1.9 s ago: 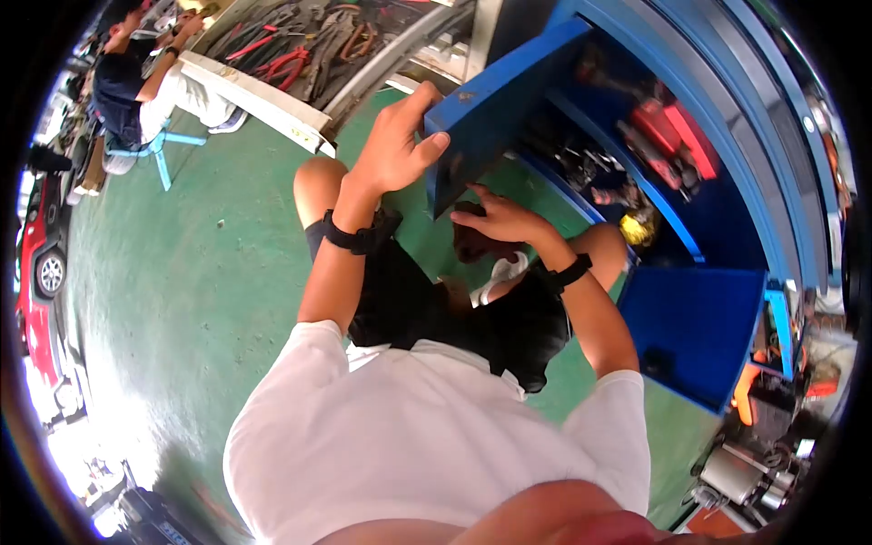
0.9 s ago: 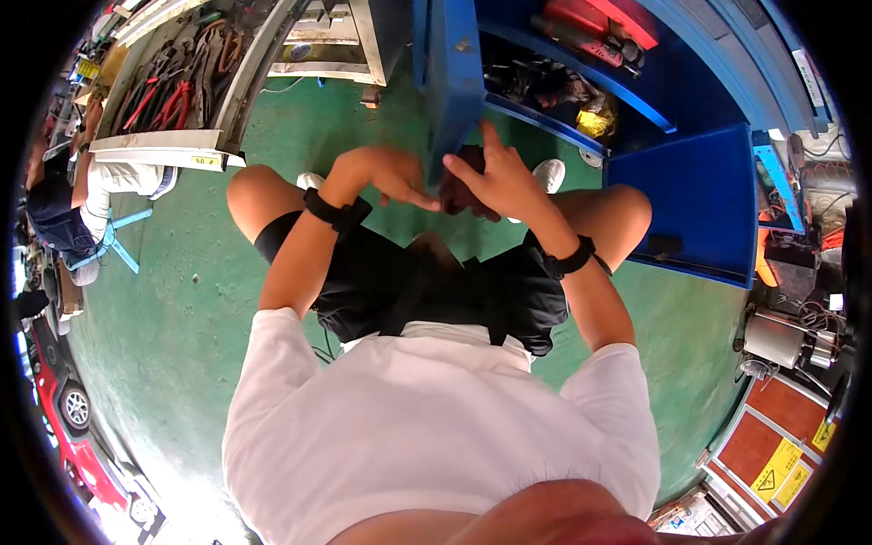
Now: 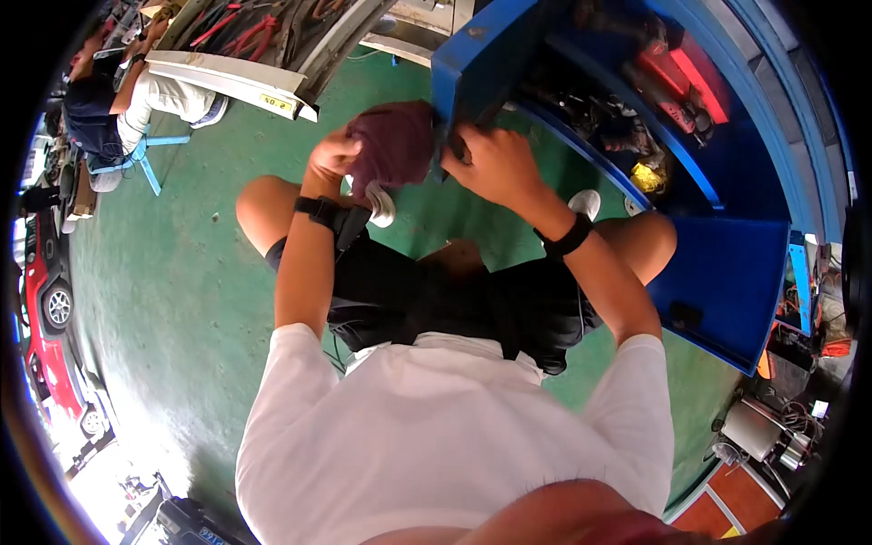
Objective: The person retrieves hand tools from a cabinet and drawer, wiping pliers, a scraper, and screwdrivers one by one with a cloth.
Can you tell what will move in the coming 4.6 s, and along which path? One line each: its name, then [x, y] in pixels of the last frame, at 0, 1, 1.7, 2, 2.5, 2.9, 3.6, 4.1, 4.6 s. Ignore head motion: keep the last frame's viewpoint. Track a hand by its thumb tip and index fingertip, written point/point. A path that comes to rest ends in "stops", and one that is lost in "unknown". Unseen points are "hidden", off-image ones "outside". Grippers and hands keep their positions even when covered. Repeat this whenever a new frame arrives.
maroon cloth: [392, 144] [424, 122] [431, 77] [423, 78] [411, 79] [426, 111] [536, 240] [548, 188] [548, 193]
blue cabinet door with sticker marks: [484, 71] [492, 93] stops
silver locking pliers: hidden hidden hidden hidden hidden [585, 108] [632, 157] [591, 140] [586, 139]
left hand: [351, 147]/[393, 123] [426, 88]/[429, 80] [426, 85]/[444, 78] [412, 82]/[426, 77] [405, 65]/[412, 68] [406, 71]/[422, 80] [550, 197]/[555, 195] [577, 180]/[578, 166] [573, 189]/[572, 168]
right hand: [446, 152]/[463, 140] [558, 108]/[554, 93] [559, 93]/[560, 96] [557, 85]/[551, 89] [560, 107]/[566, 110] [562, 135]/[570, 131] [596, 198]/[603, 209] [572, 194]/[573, 193] [574, 202]/[569, 201]

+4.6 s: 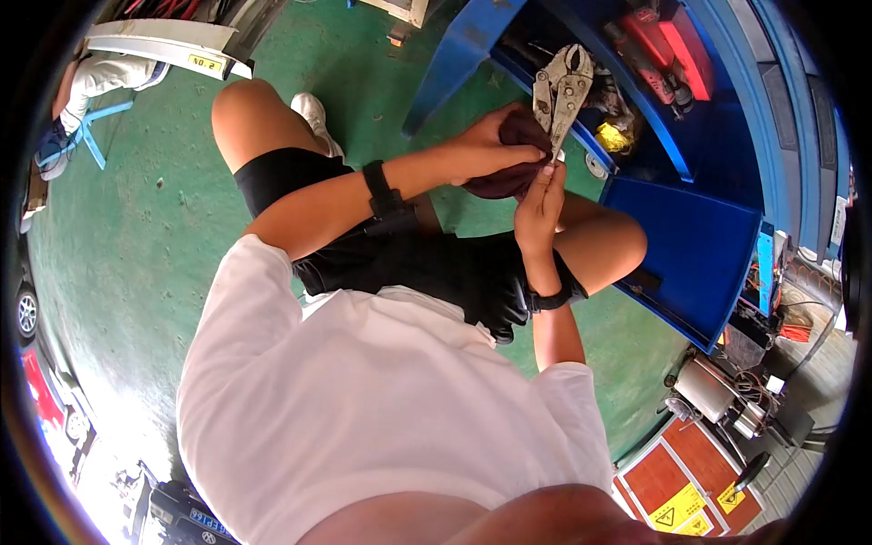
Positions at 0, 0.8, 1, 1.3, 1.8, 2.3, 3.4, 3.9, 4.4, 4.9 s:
maroon cloth: [512, 155] [503, 145] [509, 144] [518, 149] [509, 146] [500, 153] [430, 115] [399, 145] [425, 147] [541, 144]
blue cabinet door with sticker marks: [452, 57] [452, 57] [452, 57] [452, 57] [452, 57] [452, 57] [461, 20] [445, 24] [472, 43] [574, 55]
silver locking pliers: [560, 101] [581, 113] [585, 115] [570, 108] [558, 105] [564, 73] hidden hidden hidden hidden
left hand: [541, 154]/[540, 130] [526, 152]/[527, 123] [535, 149]/[532, 122] [540, 144]/[534, 110] [511, 106]/[512, 124] [493, 112]/[505, 134] [415, 101]/[383, 31] [364, 82]/[361, 64] [431, 118]/[418, 74] [526, 146]/[564, 109]
right hand: [540, 165]/[534, 164] [578, 170]/[561, 179] [567, 173]/[552, 180] [527, 167]/[531, 149] [551, 145]/[543, 144] [559, 74]/[549, 76] [542, 44]/[532, 47] [529, 30]/[526, 30] [514, 61]/[516, 57] [536, 157]/[528, 140]

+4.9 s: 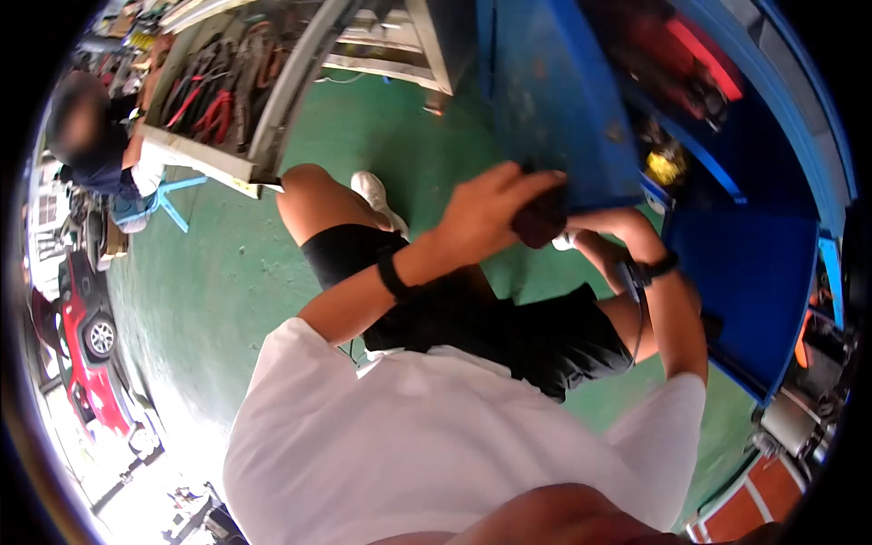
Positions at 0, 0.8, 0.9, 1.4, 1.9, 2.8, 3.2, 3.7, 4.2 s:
maroon cloth: [540, 218] [172, 280] [169, 267] [198, 228] [251, 106] [251, 128] [281, 70] [287, 66] [284, 54]
blue cabinet door with sticker marks: [556, 109] [584, 59] [585, 60] [533, 30] stops
wooden-handled metal scraper: hidden hidden hidden hidden hidden [141, 97] [141, 97] [135, 99] [45, 179]
left hand: [529, 221]/[554, 176] [180, 270]/[131, 269] [151, 274]/[138, 251] [186, 219]/[176, 197] [221, 186]/[176, 171] [150, 124]/[152, 122] [172, 102]/[174, 106] [174, 101]/[163, 105] [134, 148]/[149, 140]
right hand: [557, 221]/[551, 203] [668, 113]/[667, 126] [670, 114]/[666, 122] [316, 220]/[315, 169] [256, 75]/[227, 69] [288, 140]/[249, 137] [310, 80]/[279, 68] [320, 76]/[285, 63] [319, 68]/[282, 52]

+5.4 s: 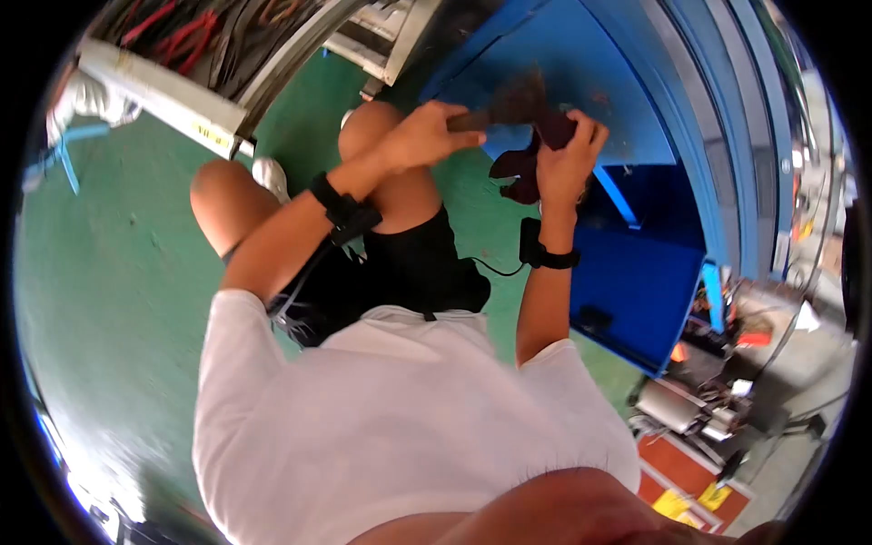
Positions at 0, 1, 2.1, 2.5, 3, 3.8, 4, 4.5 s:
maroon cloth: [534, 153] [487, 111] [537, 108] [572, 72] [557, 55] [507, 46] [506, 52] [576, 103]
wooden-handled metal scraper: [499, 112] [469, 90] [488, 78] [551, 44] [523, 46] [503, 48] [501, 52] [509, 27]
left hand: [491, 140]/[478, 137] [449, 127]/[443, 122] [456, 121]/[461, 107] [518, 103]/[519, 96] [511, 105]/[500, 91] [488, 104]/[487, 84] [487, 114]/[486, 93] [475, 57]/[458, 53]
right hand: [546, 133]/[567, 113] [484, 94]/[492, 67] [531, 85]/[562, 77] [570, 50]/[607, 38] [547, 33]/[582, 19] [505, 29]/[533, 8] [500, 42]/[528, 21] [597, 86]/[640, 73]

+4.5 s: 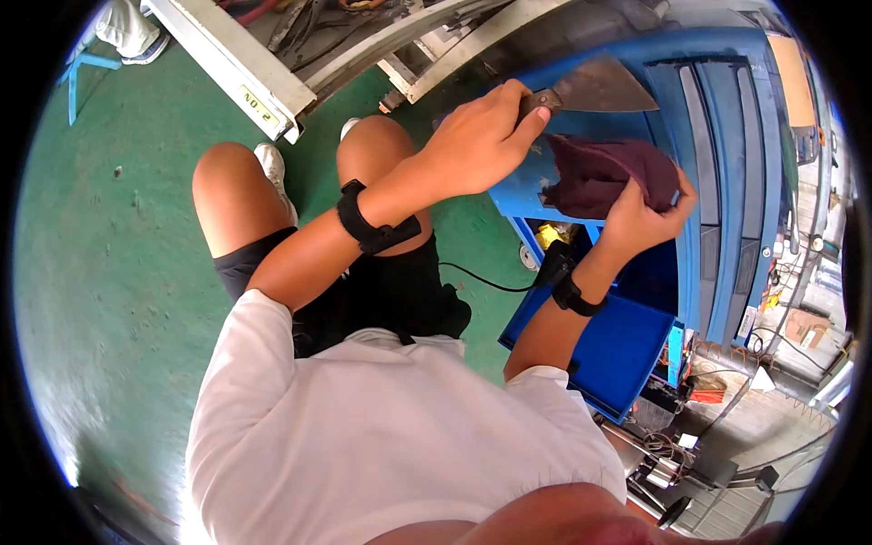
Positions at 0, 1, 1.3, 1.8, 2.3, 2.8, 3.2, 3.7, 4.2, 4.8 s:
maroon cloth: [610, 177] [595, 140] [604, 125] [613, 110] [592, 130] [585, 147] [555, 145] [561, 156] [582, 147] [567, 174]
wooden-handled metal scraper: [575, 94] [568, 138] [566, 121] [564, 100] [550, 98] [549, 113] [540, 115] [546, 120] [541, 121] [532, 132]
left hand: [546, 117]/[524, 104] [566, 173]/[543, 149] [562, 168]/[538, 134] [533, 149]/[526, 112] [519, 148]/[516, 112] [520, 160]/[514, 129] [512, 157]/[513, 123] [516, 161]/[515, 129] [509, 157]/[514, 120] [468, 166]/[470, 118]
right hand: [632, 166]/[672, 164] [592, 126]/[618, 98] [601, 119]/[623, 88] [610, 102]/[637, 72] [604, 103]/[637, 85] [601, 120]/[634, 107] [554, 129]/[586, 109] [560, 145]/[590, 127] [597, 122]/[629, 114] [595, 150]/[626, 143]

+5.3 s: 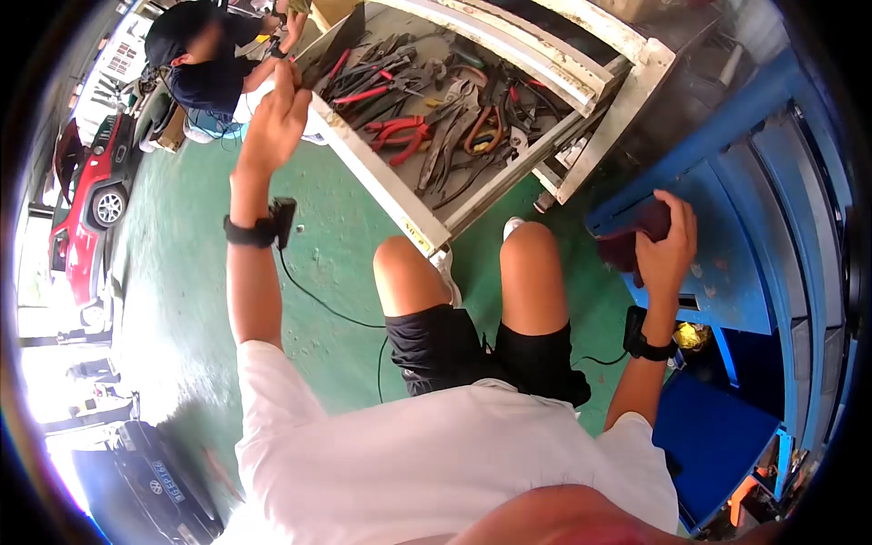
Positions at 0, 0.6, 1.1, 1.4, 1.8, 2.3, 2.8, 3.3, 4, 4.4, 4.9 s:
maroon cloth: [635, 237] [597, 117] [597, 129] [589, 140] [585, 142] [541, 172] [520, 198] [519, 207] [556, 196] [566, 184] [494, 257]
wooden-handled metal scraper: [324, 57] [360, 46] [363, 45] [364, 44] [367, 43] hidden hidden hidden hidden hidden hidden
white metal screwdriver drawer: [525, 49] [525, 49] [525, 49] [512, 39] [522, 46] [496, 58] [498, 77] stops
long green-handled screwdriver: hidden hidden hidden hidden hidden hidden hidden hidden [523, 37] [437, 60] [346, 195]
left hand: [302, 97]/[300, 82] [339, 61]/[345, 45] [380, 50]/[395, 36] [449, 21]/[476, 1] [476, 30]/[505, 13] [424, 52]/[442, 36] [532, 93]/[519, 73] [529, 95]/[519, 73] [508, 68]/[485, 47] [403, 84]/[373, 72] [325, 279]/[328, 263]
right hand: [644, 223]/[657, 195] [610, 120]/[593, 60] [607, 116]/[599, 62] [599, 113]/[602, 63] [591, 113]/[596, 66] [549, 159]/[550, 104] [532, 190]/[531, 121] [531, 187]/[529, 114] [571, 191]/[533, 121] [579, 169]/[582, 114] [527, 222]/[544, 181]

